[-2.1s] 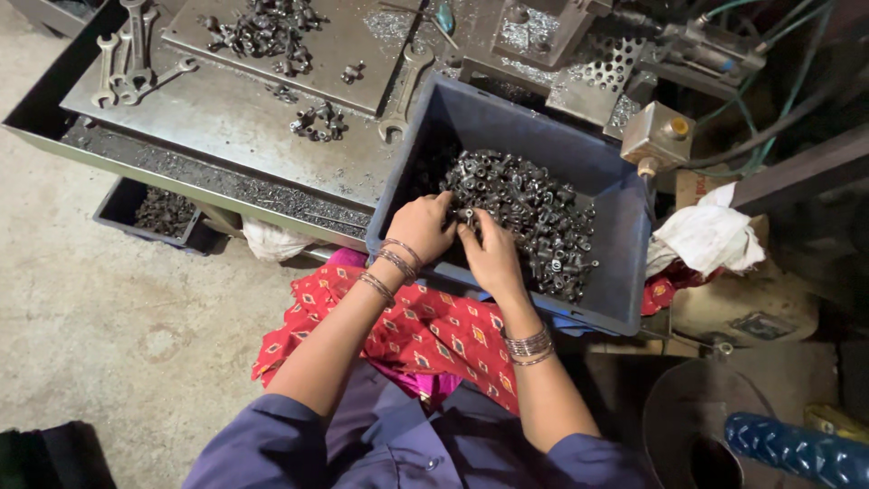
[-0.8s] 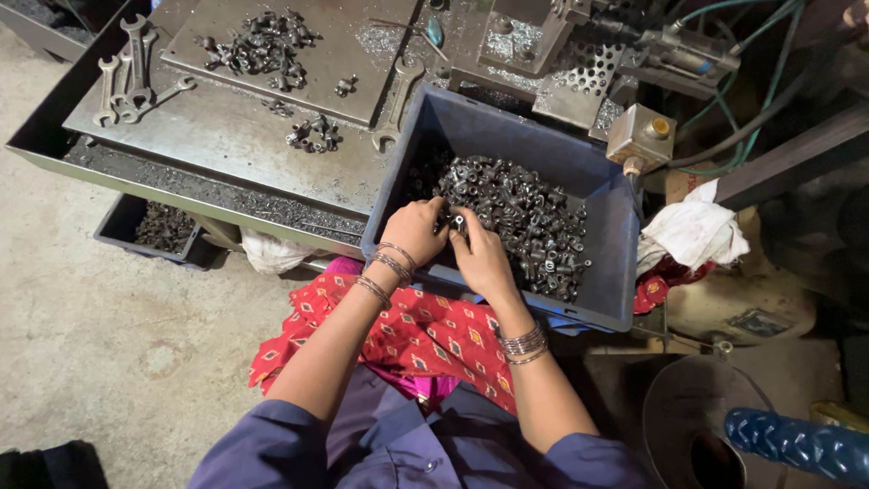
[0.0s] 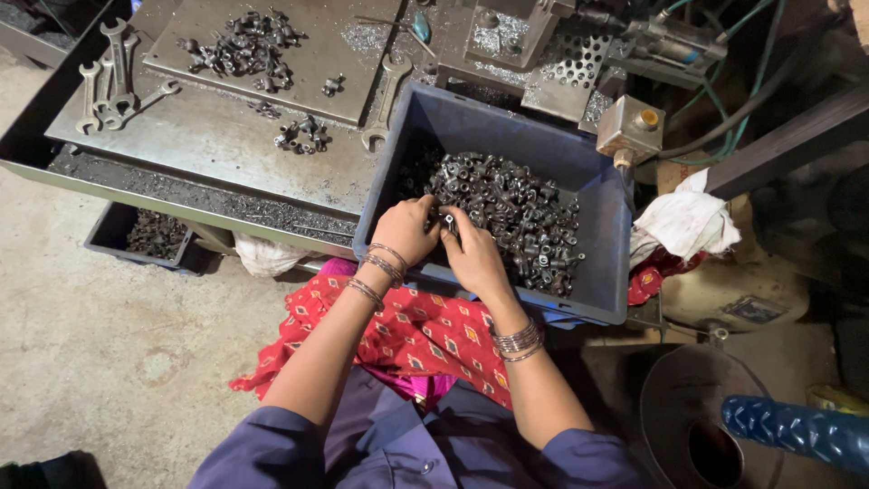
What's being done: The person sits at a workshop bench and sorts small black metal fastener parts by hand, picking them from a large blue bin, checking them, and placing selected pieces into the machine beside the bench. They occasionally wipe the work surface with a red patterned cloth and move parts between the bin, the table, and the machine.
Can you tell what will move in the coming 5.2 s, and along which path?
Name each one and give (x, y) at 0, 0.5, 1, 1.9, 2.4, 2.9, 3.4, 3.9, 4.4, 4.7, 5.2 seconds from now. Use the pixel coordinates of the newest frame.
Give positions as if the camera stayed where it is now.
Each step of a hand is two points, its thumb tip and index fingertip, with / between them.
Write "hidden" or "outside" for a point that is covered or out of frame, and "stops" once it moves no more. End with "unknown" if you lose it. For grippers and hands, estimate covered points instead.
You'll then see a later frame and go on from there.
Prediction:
few black metal ring fasteners: (448, 220) (449, 222) (447, 221) (553, 128) (587, 44) (570, 134) (603, 51) (582, 46) hidden hidden hidden
left hand: (439, 223)/(430, 210) (438, 223)/(430, 210) (438, 222)/(431, 208) (431, 145)/(390, 101) (426, 150)/(385, 115) (422, 161)/(392, 121) (417, 159)/(388, 127) (416, 164)/(387, 133) (415, 163)/(387, 132) (420, 162)/(391, 135) (380, 145)/(374, 143)
right hand: (444, 231)/(445, 208) (444, 233)/(444, 209) (444, 232)/(444, 208) (572, 95)/(556, 90) (596, 6)/(573, 33) (557, 124)/(553, 129) (593, 34)/(607, 16) (582, 30)/(581, 22) (643, 159)/(640, 136) (650, 162)/(642, 141) (614, 203)/(617, 164)

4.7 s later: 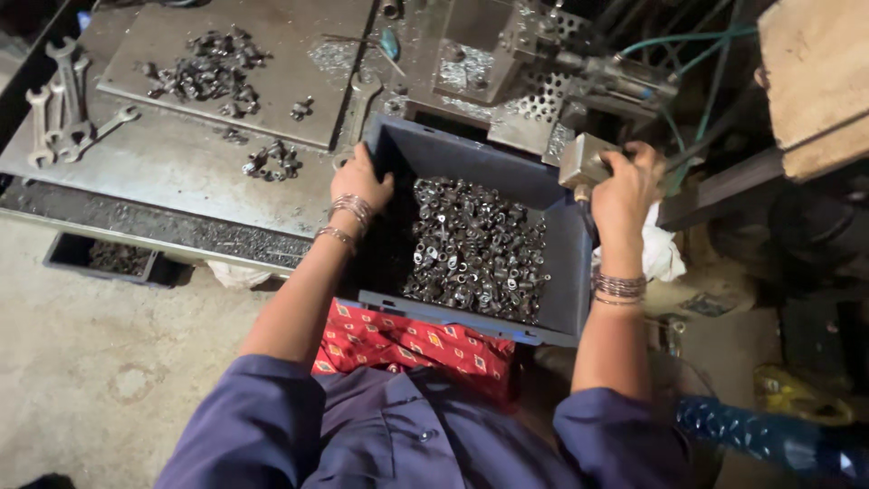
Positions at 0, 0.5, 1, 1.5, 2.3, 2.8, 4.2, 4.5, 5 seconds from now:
small cluster of black metal fasteners: (273, 162) (273, 162) (262, 156) (272, 166) (410, 254) (414, 259) (337, 254) stops
handful of black metal ring fasteners: hidden hidden hidden hidden hidden hidden (413, 279) (427, 277) (470, 244)
left hand: (391, 177)/(361, 150) (350, 161)/(344, 158) (302, 164)/(266, 135) (295, 153)/(277, 147) (397, 213)/(429, 211) (407, 225)/(421, 222) (351, 263)/(331, 232) stops
right hand: (612, 179)/(603, 160) (577, 222)/(580, 187) (500, 279)/(496, 258) (491, 281)/(490, 270) (486, 261)/(486, 242) (471, 254)/(457, 247) (420, 298)/(418, 293) (439, 280)/(430, 272) (471, 260)/(463, 247)

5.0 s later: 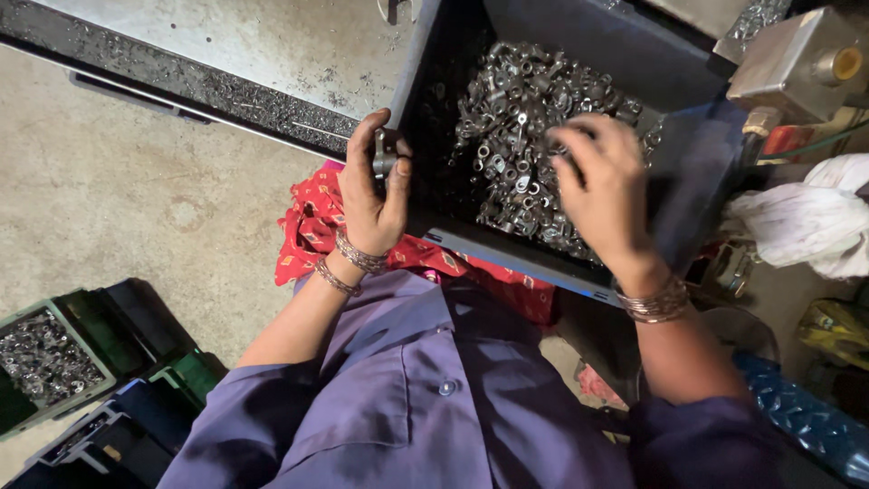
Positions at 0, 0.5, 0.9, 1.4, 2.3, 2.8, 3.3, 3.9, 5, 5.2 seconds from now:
small cluster of black metal fasteners: (386, 151) (382, 147) (385, 143) (362, 152) (361, 148) (370, 143) (373, 131) (381, 129) stops
handful of black metal ring fasteners: (558, 144) (487, 168) (552, 212) (587, 164) (535, 194) (595, 174) outside (646, 61) outside outside
left hand: (402, 156)/(380, 113) (401, 149)/(379, 103) (402, 146)/(383, 99) (380, 150)/(349, 101) (384, 148)/(351, 101) (390, 146)/(361, 103) (390, 131)/(366, 90) (398, 134)/(374, 92) (402, 131)/(382, 89) (402, 130)/(382, 87)
right hand: (554, 165)/(548, 148) (490, 213)/(491, 214) (550, 212)/(561, 205) (580, 175)/(582, 160) (549, 200)/(532, 181) (580, 187)/(601, 147) outside (649, 46)/(643, 22) outside outside

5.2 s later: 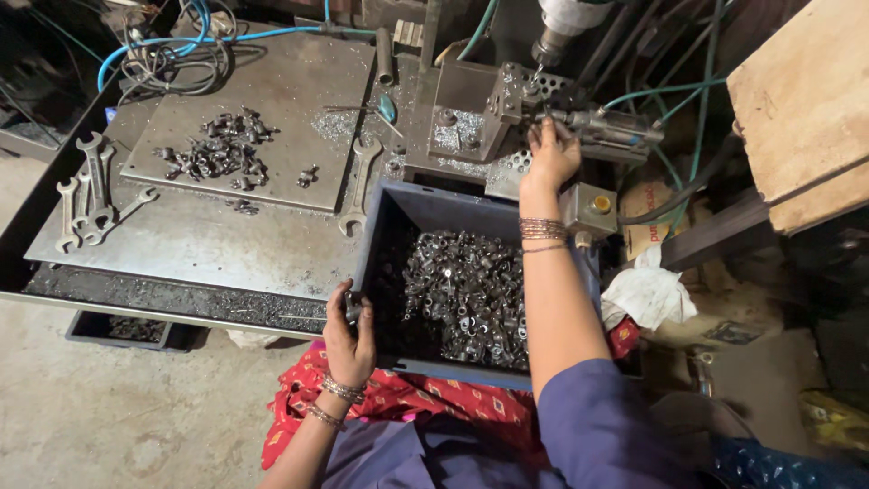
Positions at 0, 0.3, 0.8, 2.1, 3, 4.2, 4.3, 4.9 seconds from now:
small cluster of black metal fasteners: (353, 308) (354, 308) (355, 305) (365, 300) (440, 314) (440, 332) stops
handful of black metal ring fasteners: (538, 130) (537, 124) (535, 126) hidden (486, 306) (467, 319) stops
left hand: (365, 308)/(347, 282) (366, 308)/(348, 282) (368, 305)/(348, 280) (385, 301)/(353, 268) (454, 329)/(443, 289) (454, 342)/(441, 327) (451, 340)/(437, 329) (448, 337)/(431, 328)
right hand: (548, 114)/(551, 115) (544, 110)/(543, 107) (538, 110)/(536, 105) (600, 221)/(594, 200) (502, 298)/(494, 295) (468, 325)/(467, 328) stops

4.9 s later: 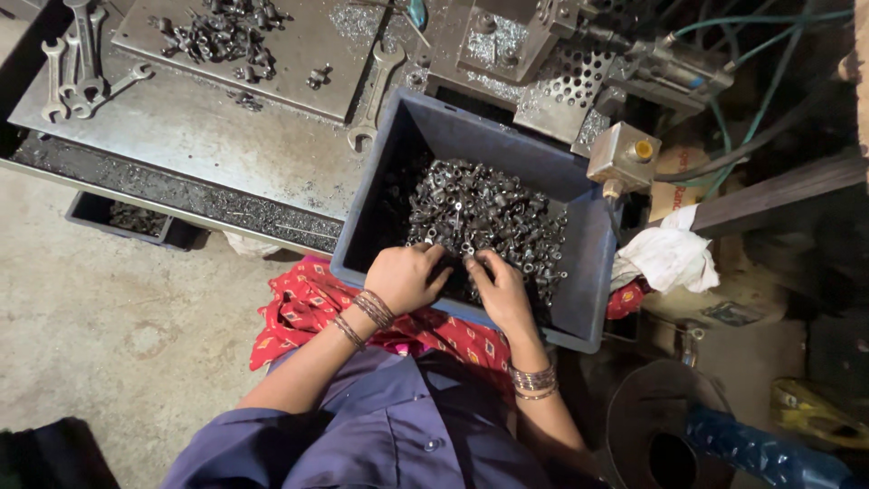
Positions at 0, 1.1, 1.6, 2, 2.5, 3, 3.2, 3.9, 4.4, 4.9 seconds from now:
small cluster of black metal fasteners: (440, 265) (438, 264) (436, 264) (436, 265) (440, 258) (441, 262) (438, 261) (443, 263) (432, 248) (443, 242)
handful of black metal ring fasteners: (470, 254) (558, 120) (576, 74) (574, 68) (606, 59) (595, 78) (602, 53) hidden hidden (473, 247)
left hand: (450, 271)/(434, 260) (449, 270)/(437, 259) (447, 266)/(444, 252) (447, 266)/(445, 250) (449, 266)/(446, 248) (448, 270)/(449, 255) (448, 267)/(448, 251) (449, 273)/(446, 256) (441, 243)/(444, 232) (460, 236)/(429, 192)
right hand: (470, 262)/(472, 262) (578, 95)/(566, 102) (602, 34)/(586, 51) (599, 26)/(581, 43) (623, 34)/(601, 58) (588, 84)/(603, 64) (599, 34)/(612, 34) (640, 171)/(648, 145) (622, 179)/(630, 150) (478, 236)/(466, 232)

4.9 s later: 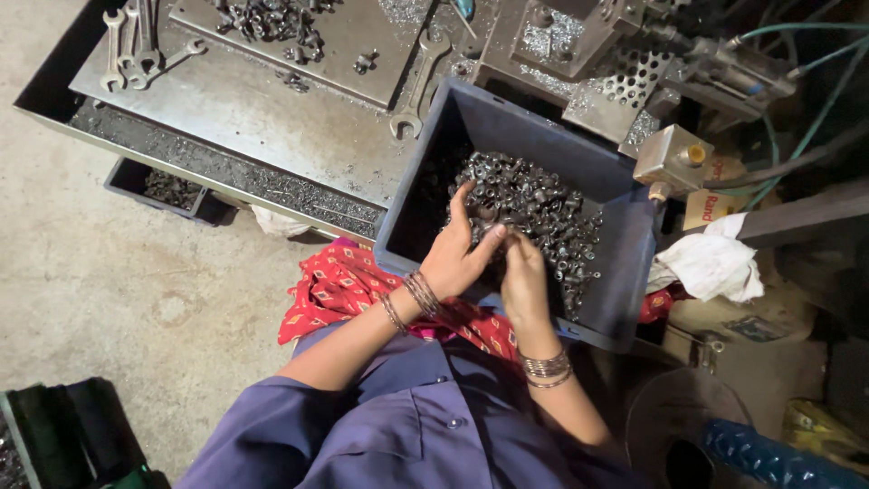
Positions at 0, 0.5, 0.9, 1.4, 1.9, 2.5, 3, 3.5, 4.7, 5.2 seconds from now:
small cluster of black metal fasteners: (479, 234) (327, 165) (239, 103) hidden hidden hidden hidden hidden hidden hidden
heap of black metal fasteners: (269, 20) (269, 20) (269, 20) (282, 34) (331, 94) (349, 132) (350, 131) (342, 137) stops
handful of black metal ring fasteners: (505, 242) (503, 255) (507, 269) (525, 300) (513, 283) (500, 254) (500, 250) (557, 167) (622, 58) (615, 115)
left hand: (497, 229)/(468, 183) (309, 137)/(323, 144) (250, 87)/(230, 75) (302, 20)/outside (354, 112)/(337, 81) (357, 128)/(351, 110) (344, 108)/(351, 109) (451, 223)/(441, 204) (460, 229)/(449, 210) (462, 234)/(451, 213)
right hand: (511, 231)/(499, 226) (509, 261)/(511, 255) (506, 278)/(511, 271) (530, 317)/(537, 308) (517, 295)/(524, 286) (495, 264)/(502, 257) (510, 245)/(503, 245) (579, 154)/(562, 154) (654, 9)/(637, 27) (625, 90)/(623, 87)

